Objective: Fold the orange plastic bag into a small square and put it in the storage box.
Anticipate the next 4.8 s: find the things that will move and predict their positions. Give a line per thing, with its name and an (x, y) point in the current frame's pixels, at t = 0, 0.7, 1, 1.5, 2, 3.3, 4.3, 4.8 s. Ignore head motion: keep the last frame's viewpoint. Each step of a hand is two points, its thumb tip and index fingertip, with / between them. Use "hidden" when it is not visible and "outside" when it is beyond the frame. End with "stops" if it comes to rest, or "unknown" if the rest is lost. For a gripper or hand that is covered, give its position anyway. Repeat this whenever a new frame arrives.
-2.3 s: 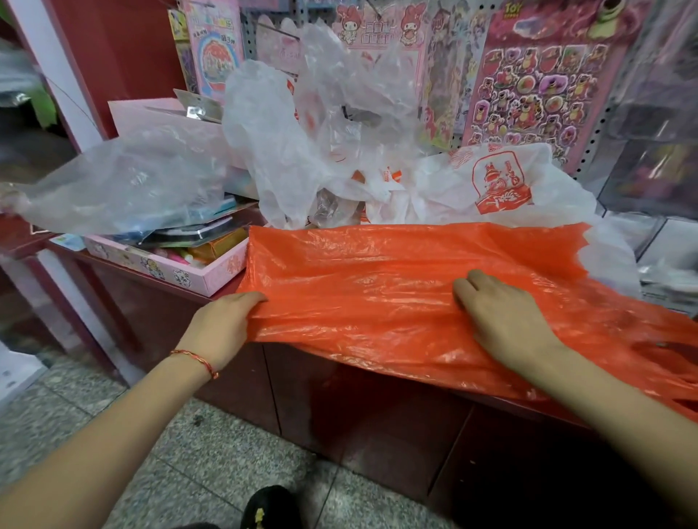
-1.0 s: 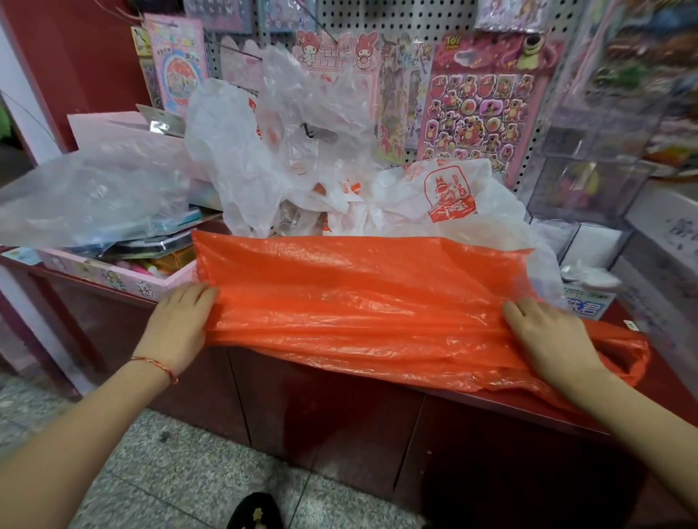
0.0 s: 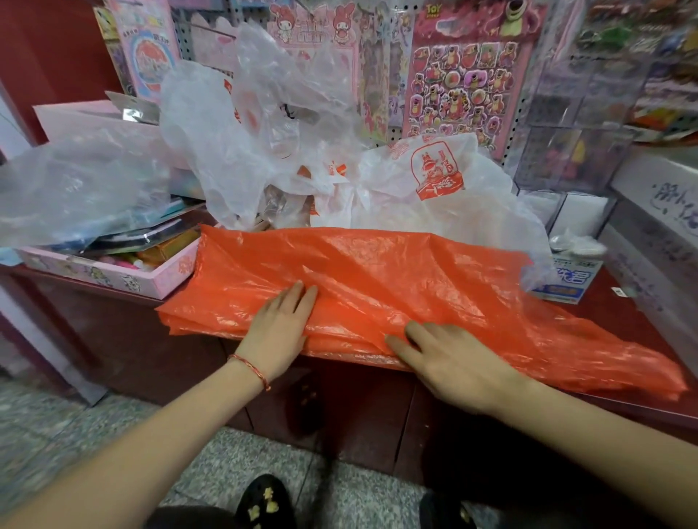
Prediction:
orange plastic bag: (404, 297) (405, 293) (392, 305) (397, 306) (390, 299) (409, 307) (366, 309) (382, 311)
left hand: (280, 371)/(298, 309) (267, 373)/(297, 312) (236, 368)/(274, 325) (276, 346)/(240, 337) (212, 319)/(213, 305) (357, 293)/(348, 287) (352, 305)/(330, 293) (276, 302)/(268, 270)
right hand: (419, 357)/(397, 338) (395, 410)/(364, 324) (427, 367)/(398, 337) (437, 318)/(431, 323) (432, 305)/(428, 313) (451, 301)/(480, 299) (361, 317)/(364, 290) (440, 309)/(430, 269)

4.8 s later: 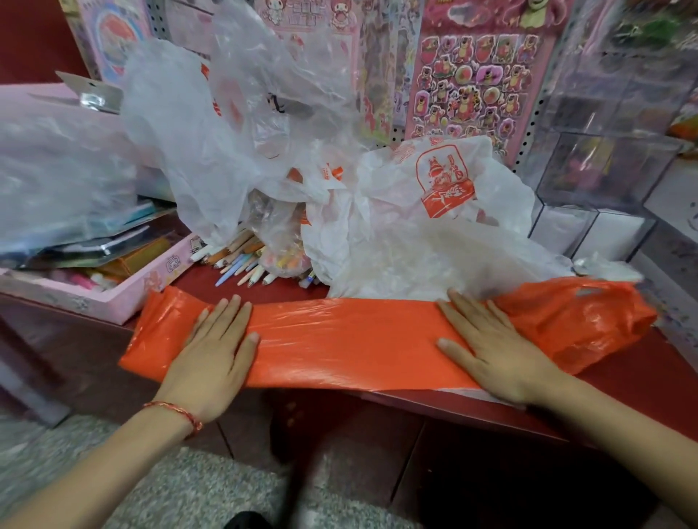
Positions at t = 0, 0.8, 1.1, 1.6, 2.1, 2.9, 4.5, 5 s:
orange plastic bag: (382, 344) (396, 331) (403, 328) (408, 330) (397, 327) (403, 328) hidden (283, 229)
left hand: (256, 334)/(249, 290) (236, 390)/(285, 331) (271, 381)/(297, 357) (201, 338)/(213, 341) (188, 305)/(168, 327) (315, 351)/(299, 319) unknown
right hand: (454, 348)/(436, 292) (366, 387)/(376, 359) (351, 391)/(352, 356) (452, 336)/(455, 347) (474, 312)/(508, 329) (385, 365)/(361, 301) unknown

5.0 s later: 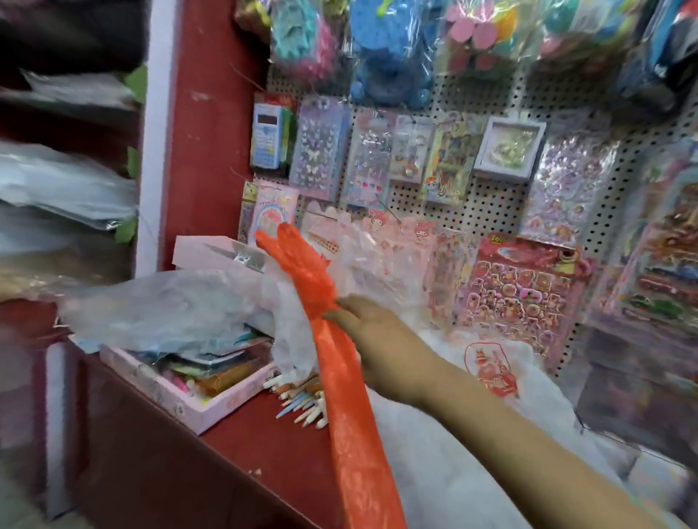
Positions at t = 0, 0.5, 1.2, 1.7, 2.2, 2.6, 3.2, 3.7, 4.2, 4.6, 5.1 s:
orange plastic bag: (344, 382) (330, 420) (324, 440) (327, 445) (334, 453) (332, 462) (341, 458) (354, 489) (353, 488) (334, 472) (319, 487)
left hand: outside outside (370, 525)/outside outside (353, 497)/outside outside (358, 524)/outside (350, 492)/outside outside (358, 511)/(371, 506) outside

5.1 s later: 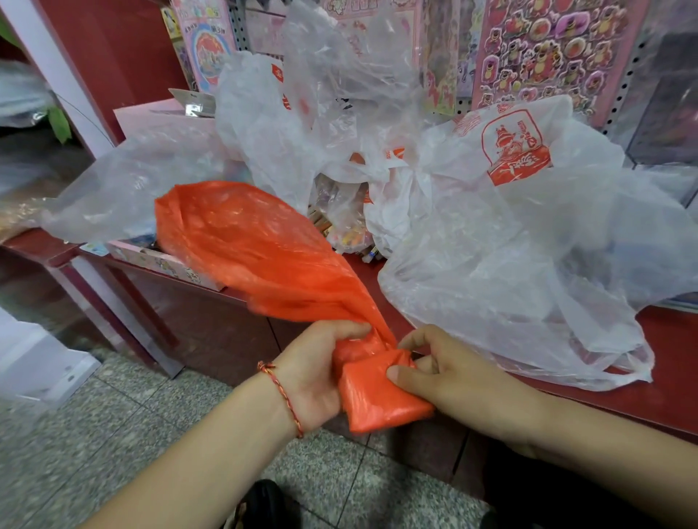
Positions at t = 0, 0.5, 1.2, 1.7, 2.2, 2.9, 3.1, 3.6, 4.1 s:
orange plastic bag: (322, 292) (335, 298) (343, 320) (345, 313) (366, 314) (390, 318) (393, 320) (379, 326) (377, 335)
left hand: (383, 331)/(398, 342) (371, 357)/(397, 343) (342, 291)/(351, 306) (363, 341)/(375, 356) (387, 348)/(403, 346) (421, 394)/(425, 367) (425, 397)/(433, 378) (400, 387)/(418, 375) (370, 343)/(397, 350)
right hand: (380, 364)/(388, 349) (388, 391)/(362, 345) (385, 384)/(363, 382) (364, 400)/(353, 377) (377, 357)/(380, 345) (388, 322)/(401, 339) (393, 324)/(408, 337) (411, 434)/(377, 354) (380, 389)/(367, 379)

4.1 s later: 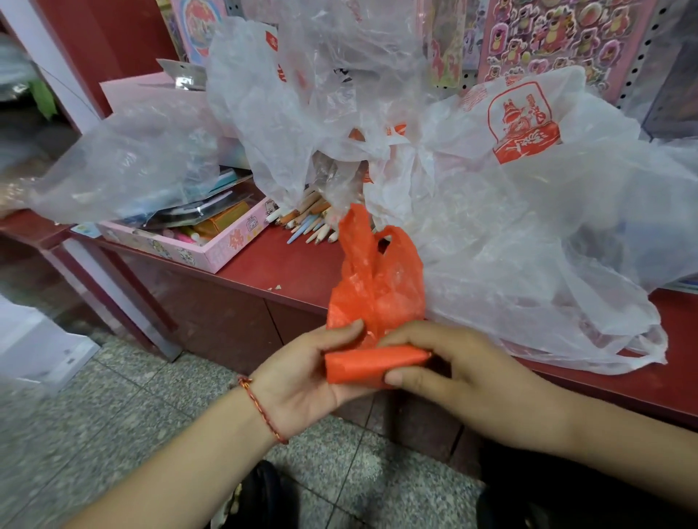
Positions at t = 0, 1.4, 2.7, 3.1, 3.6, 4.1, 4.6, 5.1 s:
orange plastic bag: (376, 316) (391, 325) (468, 282) (596, 230) outside outside outside outside
left hand: (369, 325)/(397, 332) (384, 264)/(427, 297) (471, 245)/(481, 246) (578, 193)/(589, 183) outside (691, 54)/outside (677, 51)/outside outside
right hand: (379, 372)/(366, 361) (406, 316)/(409, 300) (477, 242)/(471, 235) (602, 200)/(584, 190) outside outside outside outside

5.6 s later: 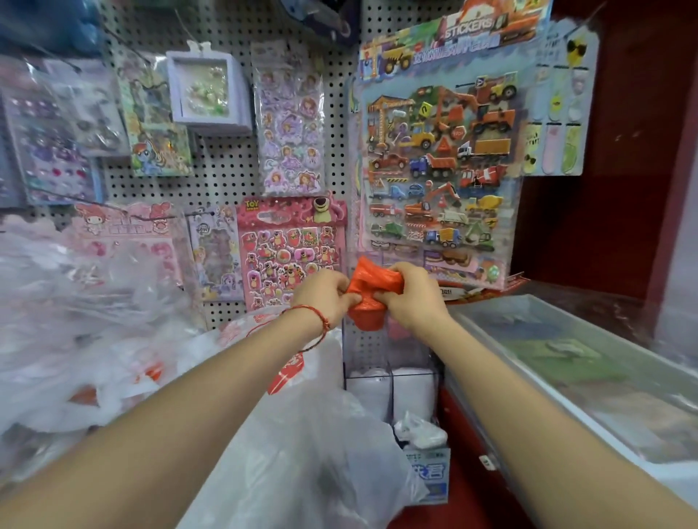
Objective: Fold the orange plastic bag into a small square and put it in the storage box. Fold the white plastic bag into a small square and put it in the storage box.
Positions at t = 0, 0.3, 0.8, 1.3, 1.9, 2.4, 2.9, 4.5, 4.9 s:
orange plastic bag: (371, 292) (370, 292) (365, 302) (363, 328) stops
plain translucent white plastic bag: (300, 464) (300, 464) (300, 464) (300, 464) (300, 464) (300, 464) outside outside outside
left hand: (356, 295)/(346, 306) (347, 300)/(342, 301) (349, 290)/(350, 281) (342, 281)/(334, 307) outside/(222, 516) outside outside outside outside
right hand: (375, 292)/(378, 281) (373, 292)/(380, 280) (370, 301)/(369, 290) (367, 295)/(368, 297) (324, 403)/(298, 392) outside outside/(315, 521) outside (232, 469)/(227, 492)

